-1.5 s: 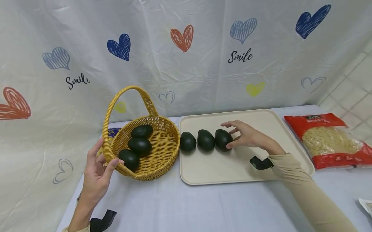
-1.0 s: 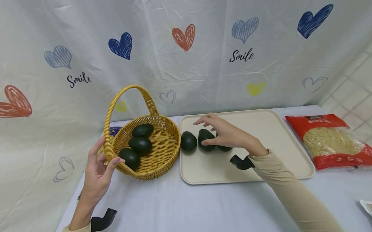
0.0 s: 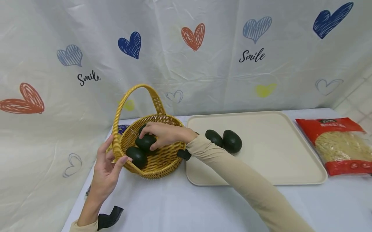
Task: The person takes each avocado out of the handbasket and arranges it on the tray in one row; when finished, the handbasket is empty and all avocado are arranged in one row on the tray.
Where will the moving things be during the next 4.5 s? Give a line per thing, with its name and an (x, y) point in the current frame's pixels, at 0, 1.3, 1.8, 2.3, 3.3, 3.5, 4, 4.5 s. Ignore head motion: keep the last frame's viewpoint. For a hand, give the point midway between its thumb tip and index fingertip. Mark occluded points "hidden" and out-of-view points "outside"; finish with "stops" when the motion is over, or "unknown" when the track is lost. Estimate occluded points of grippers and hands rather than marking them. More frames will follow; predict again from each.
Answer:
dark green avocado: (146, 143) (157, 153) (156, 153) (160, 147) (235, 134) (249, 133) (260, 138) (256, 142)
right hand: (150, 145) (155, 156) (155, 156) (162, 151) (235, 135) (249, 134) (260, 137) (255, 142)

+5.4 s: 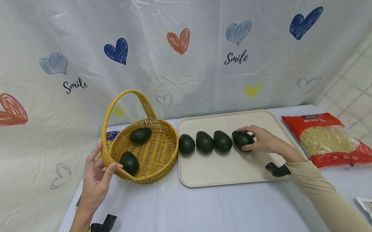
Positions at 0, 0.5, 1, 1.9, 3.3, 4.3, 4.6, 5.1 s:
right hand: (244, 140) (242, 139) (243, 138) (243, 136) (195, 131) (132, 161) (129, 163) (127, 165)

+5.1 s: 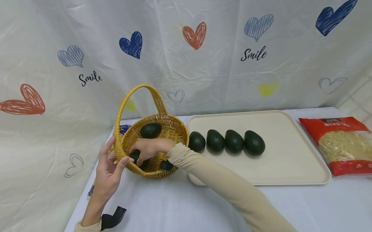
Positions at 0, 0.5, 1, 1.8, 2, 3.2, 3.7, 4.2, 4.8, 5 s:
dark green avocado: (139, 159) (143, 161) (144, 162) (146, 157) (145, 153) (242, 135) (279, 136) (283, 143) (276, 144) (276, 144)
right hand: (138, 160) (141, 164) (142, 166) (142, 160) (142, 155) (241, 133) (280, 131) (284, 138) (277, 140) (277, 140)

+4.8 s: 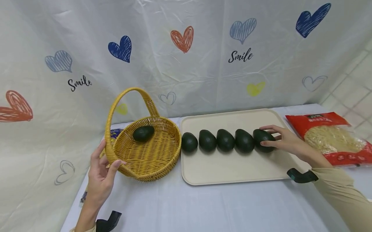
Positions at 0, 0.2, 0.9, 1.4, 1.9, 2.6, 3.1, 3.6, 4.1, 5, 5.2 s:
dark green avocado: (144, 133) (144, 133) (144, 133) (144, 133) (144, 133) (144, 133) (140, 134) (140, 134) (140, 137) (143, 151) (142, 152)
right hand: (266, 136) (266, 137) (271, 133) (258, 125) (202, 131) (156, 134) (145, 134) (140, 130) (140, 137) (141, 150) (141, 151)

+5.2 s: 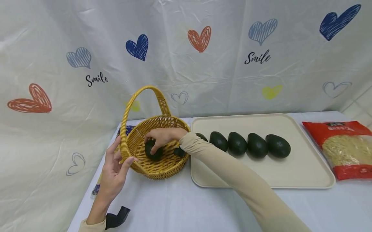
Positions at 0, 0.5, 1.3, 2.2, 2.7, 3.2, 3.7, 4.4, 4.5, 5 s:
dark green avocado: (153, 150) (148, 155) (159, 148) (282, 138) (313, 136) (313, 140) (307, 145) stops
right hand: (152, 149) (148, 157) (160, 151) (282, 139) (315, 136) (314, 139) (306, 144) (306, 146) (307, 147) (309, 147)

